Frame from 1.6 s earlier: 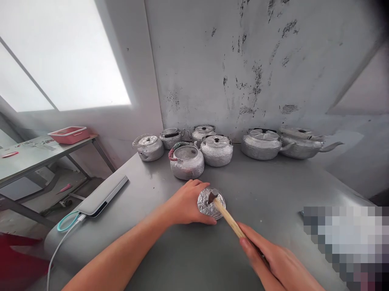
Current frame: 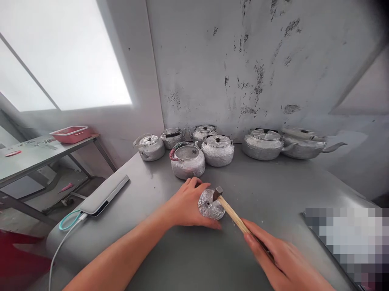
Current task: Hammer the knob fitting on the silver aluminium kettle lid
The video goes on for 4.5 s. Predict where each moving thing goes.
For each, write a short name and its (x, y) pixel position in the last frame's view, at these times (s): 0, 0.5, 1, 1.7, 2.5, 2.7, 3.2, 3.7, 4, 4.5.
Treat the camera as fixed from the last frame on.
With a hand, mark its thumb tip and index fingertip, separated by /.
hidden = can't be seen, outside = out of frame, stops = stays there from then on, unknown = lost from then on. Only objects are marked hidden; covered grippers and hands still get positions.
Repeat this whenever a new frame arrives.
wooden-handled hammer: (235, 217) (231, 225) (232, 222) (233, 221) (232, 223) (232, 222) (231, 223) (237, 218) (236, 220) (230, 223)
left hand: (220, 230)/(213, 185) (220, 230)/(216, 194) (222, 227)/(213, 196) (223, 226)/(211, 194) (220, 225)/(211, 192) (219, 225)/(211, 194) (219, 224)/(211, 193) (224, 224)/(207, 186) (216, 223)/(218, 191) (220, 225)/(214, 187)
right hand: (247, 238)/(233, 227) (241, 238)/(226, 234) (245, 239)/(229, 230) (243, 240)/(228, 237) (241, 236)/(228, 230) (244, 237)/(229, 230) (244, 240)/(230, 229) (246, 235)/(231, 223) (245, 235)/(229, 228) (242, 239)/(227, 228)

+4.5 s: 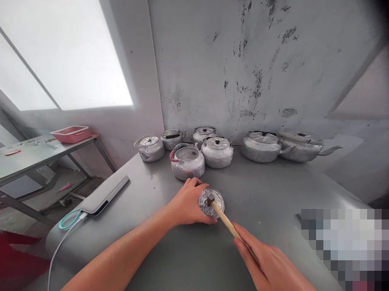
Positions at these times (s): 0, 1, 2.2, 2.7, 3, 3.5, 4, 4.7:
wooden-handled hammer: (229, 224) (229, 224) (231, 223) (233, 223) (236, 218) (230, 223) (257, 215) (258, 216)
left hand: (218, 225)/(213, 188) (222, 222)/(209, 191) (214, 225)/(214, 190) (208, 223)/(214, 186) (212, 230)/(220, 188) (215, 227)/(216, 186) (214, 224)/(219, 182) (213, 221)/(219, 180)
right hand: (240, 239)/(226, 229) (238, 237)/(223, 225) (241, 238)/(228, 234) (241, 236)/(227, 230) (244, 234)/(229, 222) (241, 238)/(227, 234) (262, 217)/(246, 218) (257, 218)/(249, 212)

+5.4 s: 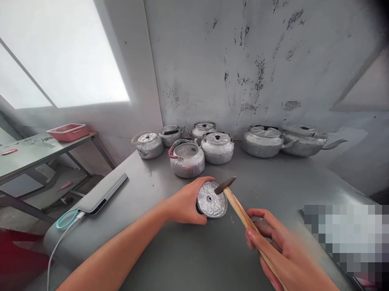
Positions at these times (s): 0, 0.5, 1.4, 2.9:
wooden-handled hammer: (244, 217) (236, 221) (239, 221) (249, 220)
left hand: (205, 219)/(216, 180) (213, 230)/(217, 183) (216, 225)/(226, 187) (215, 224)/(222, 183)
right hand: (246, 222)/(244, 216) (240, 230)/(239, 224) (238, 220)/(235, 239) (243, 220)/(238, 239)

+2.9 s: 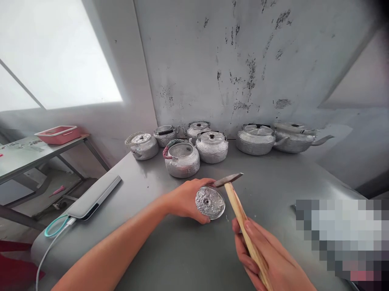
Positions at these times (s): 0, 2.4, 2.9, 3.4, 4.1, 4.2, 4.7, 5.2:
wooden-handled hammer: (242, 218) (230, 216) (229, 217) (228, 219) (246, 207) (246, 207) (229, 212) (227, 214)
right hand: (236, 218)/(232, 238) (236, 230)/(242, 250) (231, 228)/(246, 253) (231, 228)/(246, 254) (244, 214)/(243, 219) (243, 214)/(241, 213) (231, 226)/(233, 237) (234, 232)/(230, 239)

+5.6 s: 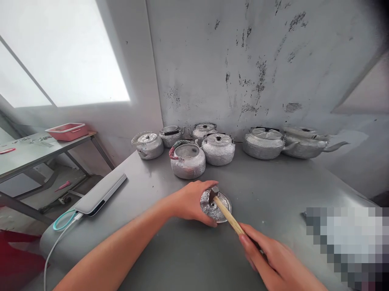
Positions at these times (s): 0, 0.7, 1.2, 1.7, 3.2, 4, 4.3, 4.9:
wooden-handled hammer: (232, 221) (241, 214) (249, 210) (234, 214) (236, 216) (241, 212) (239, 212) (241, 210)
left hand: (218, 228)/(221, 186) (216, 228)/(220, 183) (217, 228)/(220, 181) (216, 228)/(218, 179) (220, 225)/(218, 181) (219, 225)/(218, 181) (219, 225)/(218, 181) (221, 225)/(213, 183)

